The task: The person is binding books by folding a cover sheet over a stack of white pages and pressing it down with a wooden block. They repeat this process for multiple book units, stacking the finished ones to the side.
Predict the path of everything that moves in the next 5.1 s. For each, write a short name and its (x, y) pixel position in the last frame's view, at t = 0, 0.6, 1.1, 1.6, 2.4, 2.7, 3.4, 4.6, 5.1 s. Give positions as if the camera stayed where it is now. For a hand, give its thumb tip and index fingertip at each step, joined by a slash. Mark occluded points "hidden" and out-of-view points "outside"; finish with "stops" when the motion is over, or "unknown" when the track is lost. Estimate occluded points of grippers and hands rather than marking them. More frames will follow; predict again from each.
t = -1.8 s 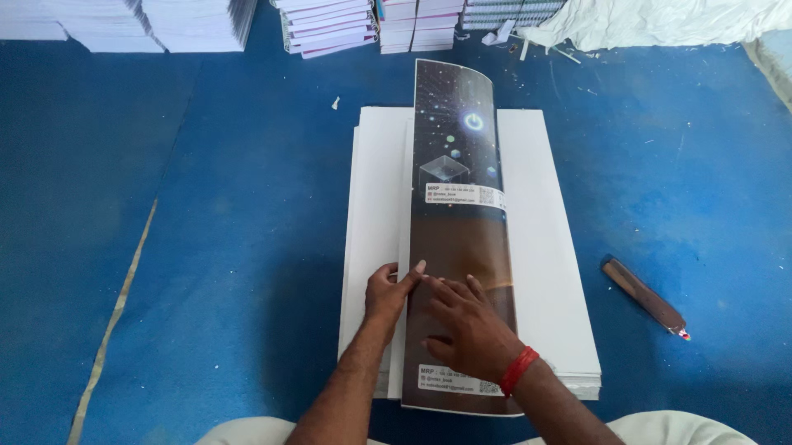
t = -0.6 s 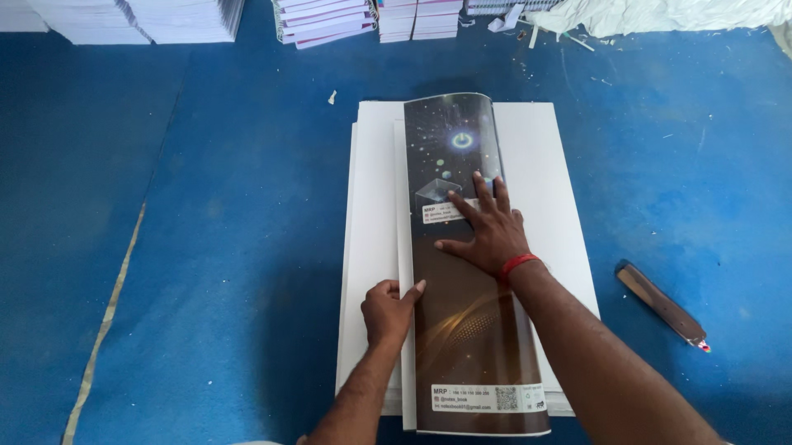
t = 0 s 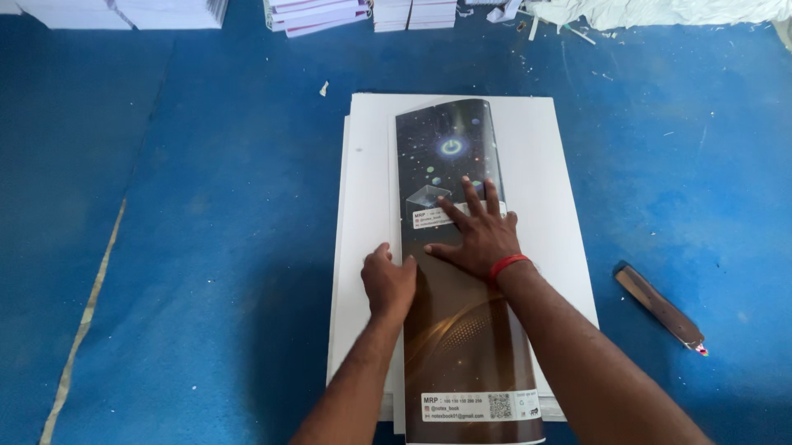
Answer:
glossy printed cover sheet: (460, 266) (458, 260) (459, 259) (457, 259) (455, 247) stops
left hand: (411, 257)/(384, 246) (402, 244)/(398, 249) (397, 247)/(393, 252) (394, 256)/(394, 259) (385, 258)/(390, 256) (387, 251)/(383, 241) (391, 243)/(390, 245) (405, 256)/(408, 250) (445, 252)/(422, 221)

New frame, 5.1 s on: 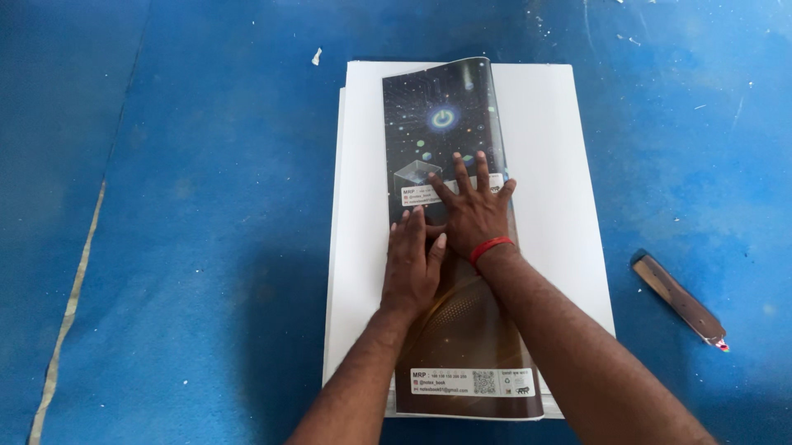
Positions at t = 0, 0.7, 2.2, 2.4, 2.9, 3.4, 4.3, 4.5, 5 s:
dark wooden block: (678, 298) (678, 298) (678, 298) (678, 298) (678, 298) (678, 298) (678, 298) (673, 308) (491, 293)
left hand: (442, 238)/(418, 205) (432, 241)/(426, 215) (427, 244)/(419, 215) (424, 244)/(419, 215) (420, 244)/(415, 217) (422, 246)/(418, 219) (418, 244)/(416, 216) stops
right hand: (417, 229)/(433, 176) (448, 205)/(467, 155) (456, 334)/(474, 275) (453, 354)/(467, 293) (441, 354)/(458, 294) (450, 186)/(471, 142) (615, 268)/(624, 233) (664, 318)/(680, 307) (494, 304)/(484, 286)

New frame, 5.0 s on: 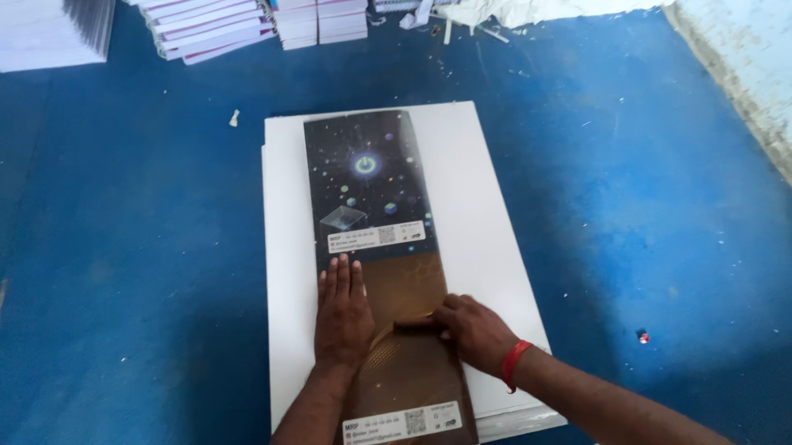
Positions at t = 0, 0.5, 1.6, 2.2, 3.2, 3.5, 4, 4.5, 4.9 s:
dark wooden block: (437, 324) (422, 242) (405, 121) (402, 112) (415, 207) (431, 276) (451, 425) outside outside
left hand: (360, 292)/(353, 263) (366, 292)/(357, 264) (366, 288)/(356, 258) (365, 286)/(355, 256) (357, 290)/(349, 260) (354, 292)/(350, 260) (359, 286)/(349, 259) (381, 303)/(359, 269) (438, 339)/(410, 311)
right hand: (443, 333)/(430, 318) (431, 253)/(426, 241) (412, 121)/(407, 122) (408, 113)/(403, 110) (425, 194)/(413, 198) (439, 268)/(425, 268) (462, 441)/(462, 428) outside (454, 367)/(469, 349)

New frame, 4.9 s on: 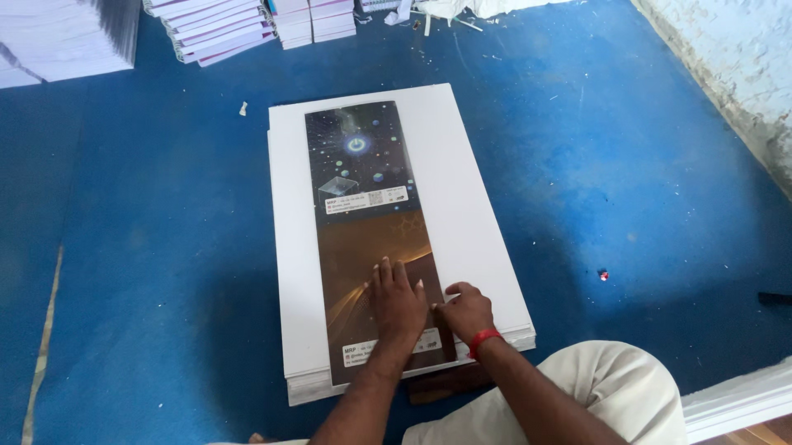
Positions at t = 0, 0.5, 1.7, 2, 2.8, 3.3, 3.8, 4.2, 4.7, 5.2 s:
glossy printed cover sheet: (372, 225) (376, 225) (364, 218) (365, 218) (333, 224) (168, 256) (147, 273) (160, 266) stops
left hand: (420, 283)/(396, 261) (434, 271)/(401, 263) (401, 285)/(395, 252) (399, 287)/(396, 255) (353, 219)/(345, 220) (112, 277)/(108, 278) (99, 298)/(53, 302) (299, 277)/(262, 262) (291, 275)/(258, 260) (289, 266)/(280, 274)
right hand: (434, 306)/(448, 293) (436, 309)/(443, 299) (408, 207)/(408, 188) (408, 278)/(410, 248) (356, 271)/(357, 250) (452, 267)/(470, 237) (460, 267)/(486, 233) (459, 265)/(480, 234) (466, 260)/(495, 225) (488, 239)/(504, 222)

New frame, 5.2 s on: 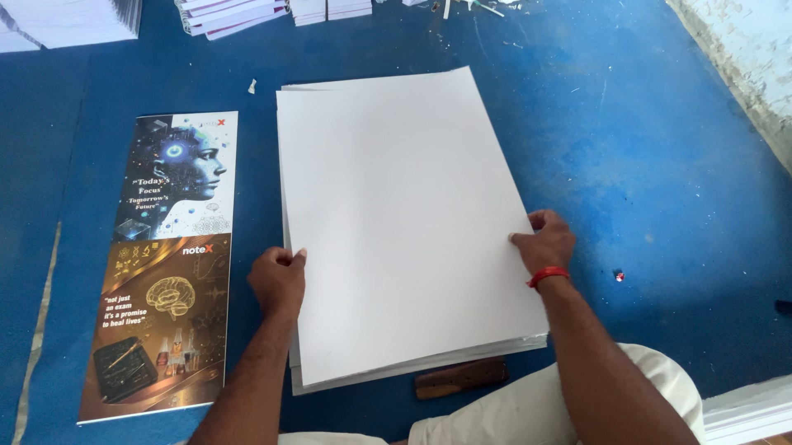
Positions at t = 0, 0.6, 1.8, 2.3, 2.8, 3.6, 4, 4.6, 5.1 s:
glossy printed cover sheet: (401, 215) (404, 219) (389, 219) (391, 218) (389, 217) (382, 199) stops
left hand: (304, 254)/(294, 261) (339, 259)/(326, 241) (355, 379)/(354, 368) (358, 369)/(362, 369) (363, 377)/(357, 366) (346, 226)/(331, 224) (345, 225)/(337, 228) (333, 219)/(327, 220) (330, 227)/(328, 225)
right hand: (511, 235)/(530, 218) (412, 227)/(409, 190) (355, 250)/(365, 193) (352, 251)/(364, 195) (351, 251)/(363, 195) (358, 237)/(371, 180) (364, 222)/(381, 169) stops

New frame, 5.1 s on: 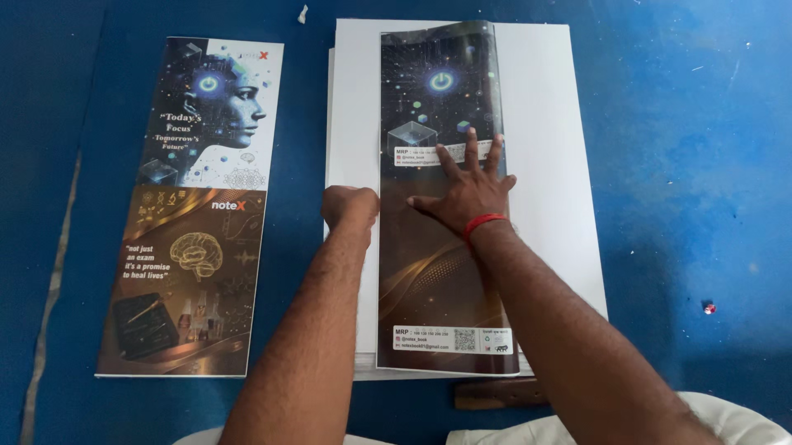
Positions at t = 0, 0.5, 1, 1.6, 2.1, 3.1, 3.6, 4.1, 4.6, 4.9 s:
glossy printed cover sheet: (443, 194) (442, 195) (443, 196) (441, 188) (443, 187) (445, 182) (445, 178) (446, 182) (450, 174) (448, 171)
dark wooden block: (504, 393) (504, 393) (504, 393) (504, 393) (505, 398) (467, 191) (480, 179) (483, 105) (481, 52) (479, 40)
left hand: (371, 204)/(368, 201) (380, 193)/(378, 194) (403, 204)/(413, 173) (404, 209)/(410, 176) (405, 208)/(413, 177) (426, 203)/(422, 171) (426, 204)/(423, 171) (426, 209)/(425, 172) (430, 198)/(427, 167) (429, 198)/(426, 165)
right hand: (408, 209)/(441, 149) (407, 208)/(440, 149) (412, 204)/(440, 148) (470, 333)/(467, 307) (488, 403)/(500, 397) (474, 193)/(472, 183) (483, 187)/(480, 175) (489, 111)/(486, 97) (487, 60)/(486, 47) (484, 45)/(484, 34)

